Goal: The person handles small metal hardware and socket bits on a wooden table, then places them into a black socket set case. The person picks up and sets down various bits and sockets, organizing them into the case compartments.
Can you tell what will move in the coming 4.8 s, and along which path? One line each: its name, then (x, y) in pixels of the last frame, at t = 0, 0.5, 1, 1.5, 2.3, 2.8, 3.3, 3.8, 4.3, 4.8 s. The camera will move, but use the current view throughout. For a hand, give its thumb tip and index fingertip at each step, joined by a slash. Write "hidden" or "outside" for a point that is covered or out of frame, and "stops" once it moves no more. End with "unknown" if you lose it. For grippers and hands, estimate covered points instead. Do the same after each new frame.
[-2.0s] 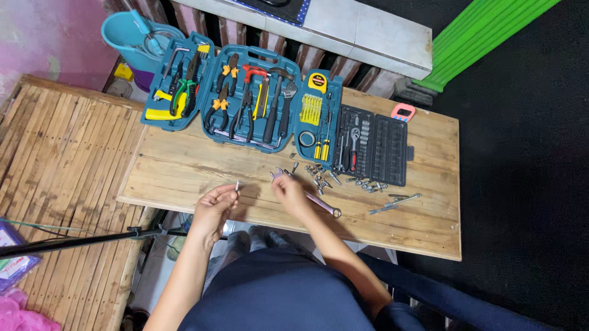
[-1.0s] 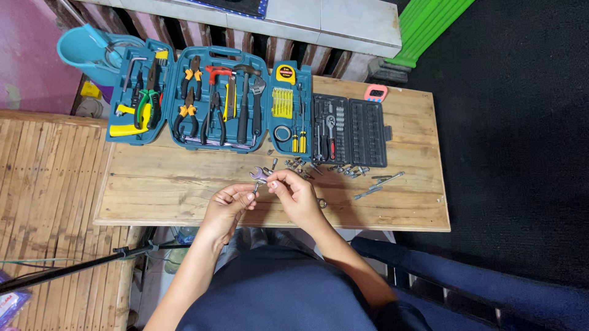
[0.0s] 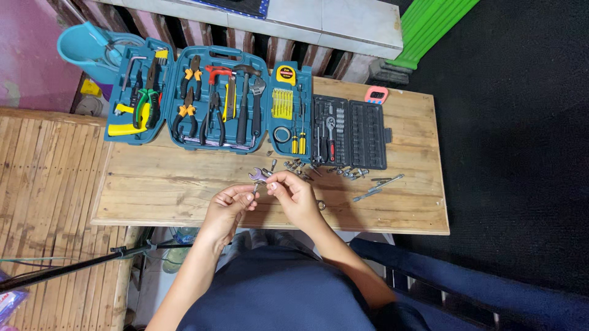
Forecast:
right hand: (272, 186)/(267, 182) (270, 186)/(265, 182) (271, 184)/(270, 180) (266, 188)/(266, 186) (261, 196)/(260, 191) (262, 196)/(255, 186) (261, 200)/(257, 187) (265, 193)/(263, 181) (267, 193)/(263, 181) (268, 192)/(263, 188)

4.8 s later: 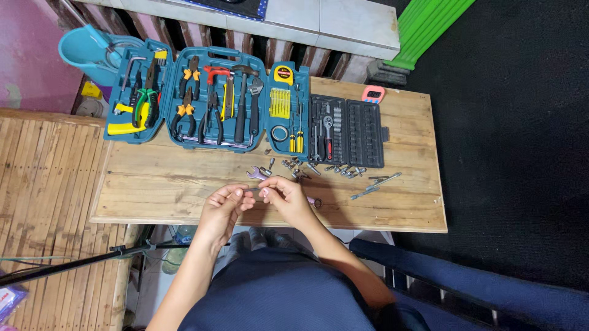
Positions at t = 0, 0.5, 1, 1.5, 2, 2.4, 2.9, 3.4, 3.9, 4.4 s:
small silver socket bit: (248, 189) (249, 192) (249, 192) (252, 192) (251, 190) (256, 191) (263, 189) (282, 196) (296, 206) (307, 204)
small silver bit adapter: (257, 188) (257, 192) (259, 192) (263, 190) (262, 188) (263, 188) (269, 187) hidden hidden hidden
left hand: (238, 190)/(246, 187) (238, 189)/(245, 189) (237, 188)/(248, 189) (242, 189)/(250, 190) (238, 188)/(246, 189) (249, 192)/(249, 191) (257, 193)/(256, 194) (276, 198)/(277, 198) (289, 208)/(290, 210) (301, 203)/(296, 211)
right hand: (265, 191)/(261, 187) (264, 195)/(257, 189) (268, 193)/(258, 189) (272, 189)/(262, 188) (271, 187)/(263, 186) (269, 189)/(262, 185) (275, 188)/(270, 185) (293, 199)/(288, 195) (306, 206)/(304, 203) (316, 201)/(315, 200)

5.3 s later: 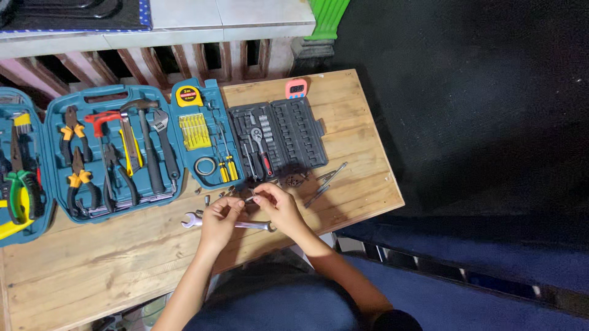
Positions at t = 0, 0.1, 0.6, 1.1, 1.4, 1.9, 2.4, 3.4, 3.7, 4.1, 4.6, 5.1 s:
small silver socket bit: (248, 200) (247, 199) (250, 193) (269, 177) (277, 175) (272, 173) hidden hidden hidden hidden hidden hidden
small silver bit adapter: (252, 197) (251, 197) (254, 191) (271, 174) (278, 172) (274, 170) (271, 112) (263, 112) (261, 112) (260, 111) (254, 109) (253, 110)
left hand: (241, 204)/(244, 207) (241, 204)/(244, 205) (246, 198)/(249, 202) (266, 182)/(268, 185) (274, 182)/(275, 184) (270, 178)/(273, 179) (244, 184)/(246, 181) (240, 188)/(242, 184) stops
right hand: (255, 199)/(255, 192) (253, 196)/(252, 191) (256, 186)/(251, 183) (273, 169)/(269, 164) (280, 166)/(277, 164) (274, 168)/(271, 165) (273, 112)/(272, 111) (264, 107)/(260, 107) (262, 107)/(259, 108) (263, 108)/(260, 107) (263, 110)/(256, 108) (265, 112)/(256, 110)

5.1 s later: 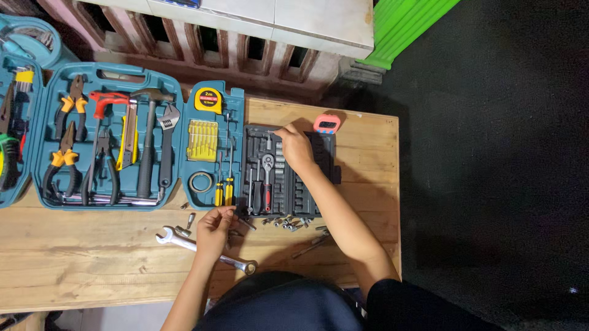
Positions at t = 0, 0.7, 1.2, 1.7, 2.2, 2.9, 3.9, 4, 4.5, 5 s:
short silver socket extension: (248, 223) (248, 223) (248, 223) (248, 223) (248, 223) (248, 223) (250, 221) (254, 221) (262, 242) (271, 244)
left hand: (231, 212)/(235, 209) (227, 213)/(232, 209) (225, 225)/(229, 221) (203, 244)/(209, 240) (170, 275)/(176, 270) (171, 278)/(178, 273) (164, 275)/(172, 270) (165, 275)/(172, 270) (195, 262)/(201, 258) (231, 253)/(236, 250)
right hand: (285, 137)/(277, 133) (285, 141)/(279, 134) (291, 199)/(288, 194) (268, 229)/(265, 224) (245, 254)/(245, 249) (257, 223)/(258, 218) (259, 221)/(261, 219) (263, 225)/(264, 222) (268, 244)/(270, 241) (296, 237)/(297, 235)

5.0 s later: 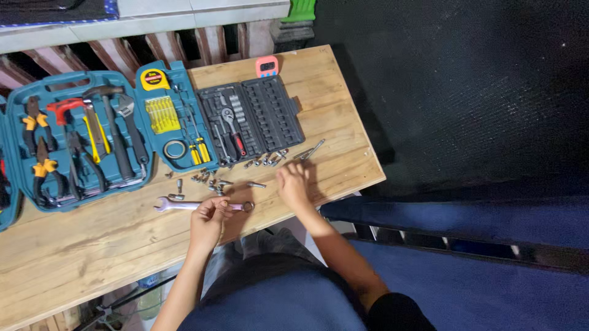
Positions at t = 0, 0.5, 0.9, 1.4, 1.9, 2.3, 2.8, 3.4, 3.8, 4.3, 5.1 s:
slim steel rod: (303, 154) (301, 150) (299, 147) (297, 142) (245, 183) (236, 183) (231, 185) (237, 187) (244, 184) (272, 173) (263, 166)
left hand: (225, 202)/(230, 201) (230, 207)/(234, 204) (228, 208)/(232, 205) (224, 202)/(229, 199) (239, 195)/(243, 189) (238, 199)/(239, 192) (231, 197)/(240, 191) (234, 198)/(233, 194) (247, 199)/(246, 197) (245, 198)/(246, 194) (230, 209)/(230, 203)
right hand: (278, 175)/(279, 173) (295, 160)/(294, 152) (297, 161)/(296, 155) (291, 140)/(290, 138) (251, 167)/(249, 168) (245, 167)/(240, 170) (238, 175)/(232, 172) (238, 180)/(241, 178) (246, 182)/(244, 176) (273, 165)/(270, 166) (265, 170)/(260, 164)

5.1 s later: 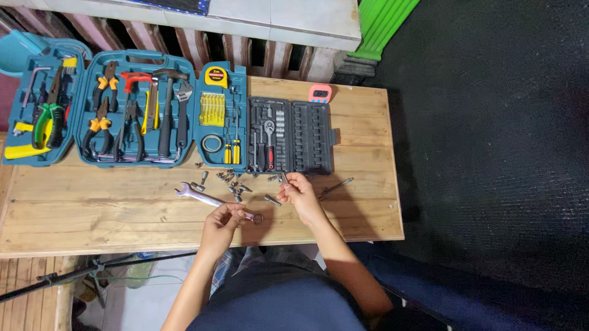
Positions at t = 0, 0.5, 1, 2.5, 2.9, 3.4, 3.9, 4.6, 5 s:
slim steel rod: (285, 182) (280, 172) (275, 155) (279, 192) (285, 193) (285, 193) (285, 193) hidden hidden
long silver extension bar: (312, 202) (312, 202) (312, 202) (312, 202) (312, 202) (311, 196) (314, 196) (277, 191) (265, 189)
left hand: (242, 213)/(244, 207) (228, 197)/(231, 194) (223, 186)/(226, 183) (242, 191)/(245, 190) (244, 198)/(247, 195) (249, 205)/(252, 202) (249, 203)/(252, 202) (262, 183)/(265, 180) (249, 181)/(255, 174)
right hand: (286, 186)/(283, 179) (280, 176)/(280, 171) (278, 158)/(280, 149) (282, 197)/(281, 190) (298, 191)/(297, 188) (310, 202)/(307, 197) (309, 201)/(307, 197) (272, 195)/(270, 193) (274, 192)/(269, 194)

